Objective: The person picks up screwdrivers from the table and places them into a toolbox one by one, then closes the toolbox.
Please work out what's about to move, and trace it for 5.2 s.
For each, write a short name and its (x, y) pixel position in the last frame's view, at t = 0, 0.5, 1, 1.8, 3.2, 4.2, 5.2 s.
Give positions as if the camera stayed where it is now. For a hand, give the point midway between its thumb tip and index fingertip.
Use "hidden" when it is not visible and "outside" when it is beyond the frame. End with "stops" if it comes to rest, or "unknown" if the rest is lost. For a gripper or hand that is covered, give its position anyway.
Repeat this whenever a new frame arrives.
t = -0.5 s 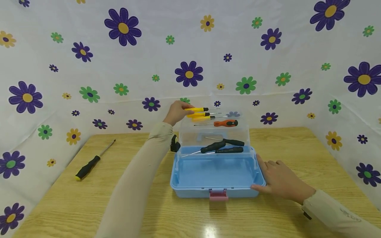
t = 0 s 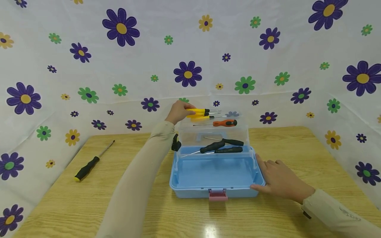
small yellow-handled screwdriver: (203, 110) (212, 110) (216, 112) (221, 113) stops
left hand: (190, 111) (197, 110) (202, 112) (207, 112) (203, 114) (199, 112) (190, 116)

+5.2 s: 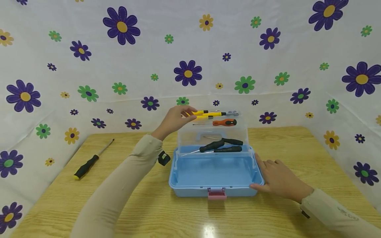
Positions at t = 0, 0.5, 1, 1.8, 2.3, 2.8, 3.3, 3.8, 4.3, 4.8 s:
left hand: (190, 115) (183, 119) (174, 121) (152, 122) (138, 126) (129, 129) (122, 133) (113, 136) (105, 141) (101, 145)

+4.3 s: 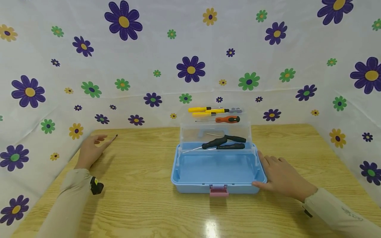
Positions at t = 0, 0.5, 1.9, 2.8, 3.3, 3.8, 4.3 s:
large black screwdriver with yellow trim: (101, 150) (101, 150) (96, 156) stops
left hand: (108, 137) (104, 141) (96, 155) stops

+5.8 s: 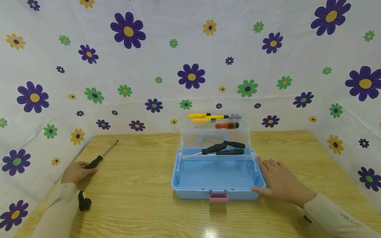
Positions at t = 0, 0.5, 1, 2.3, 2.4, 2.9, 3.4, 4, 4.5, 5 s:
large black screwdriver with yellow trim: (98, 159) (98, 159) (98, 159) (105, 153) (106, 153) (115, 148) (123, 143) (131, 140) (138, 137) (145, 136)
left hand: (95, 163) (94, 164) (93, 163) (99, 159) (100, 158) (108, 153) (115, 148) (122, 144) (129, 142) (134, 141)

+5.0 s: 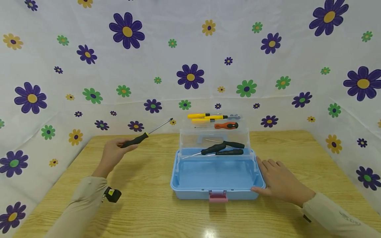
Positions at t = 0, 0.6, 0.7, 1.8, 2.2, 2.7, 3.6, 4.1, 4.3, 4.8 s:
large black screwdriver with yellow trim: (144, 136) (152, 135) (153, 135) (168, 139) (175, 142) (183, 146) (205, 155) (212, 159) (214, 161) (218, 166)
left hand: (133, 141) (141, 140) (141, 140) (155, 144) (160, 146) (167, 149) (186, 155) (193, 158) (195, 160) (200, 163)

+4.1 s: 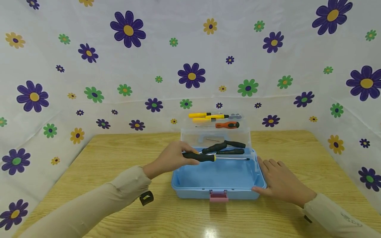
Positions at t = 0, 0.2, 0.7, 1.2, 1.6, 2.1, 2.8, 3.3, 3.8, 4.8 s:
large black screwdriver with yellow trim: (213, 158) (215, 161) (219, 165) (221, 168) (223, 169) (225, 169) (224, 171) (223, 173) (220, 177) (217, 181)
left hand: (193, 157) (196, 159) (201, 163) (203, 165) (205, 167) (207, 166) (206, 168) (203, 173) (199, 176) (196, 178)

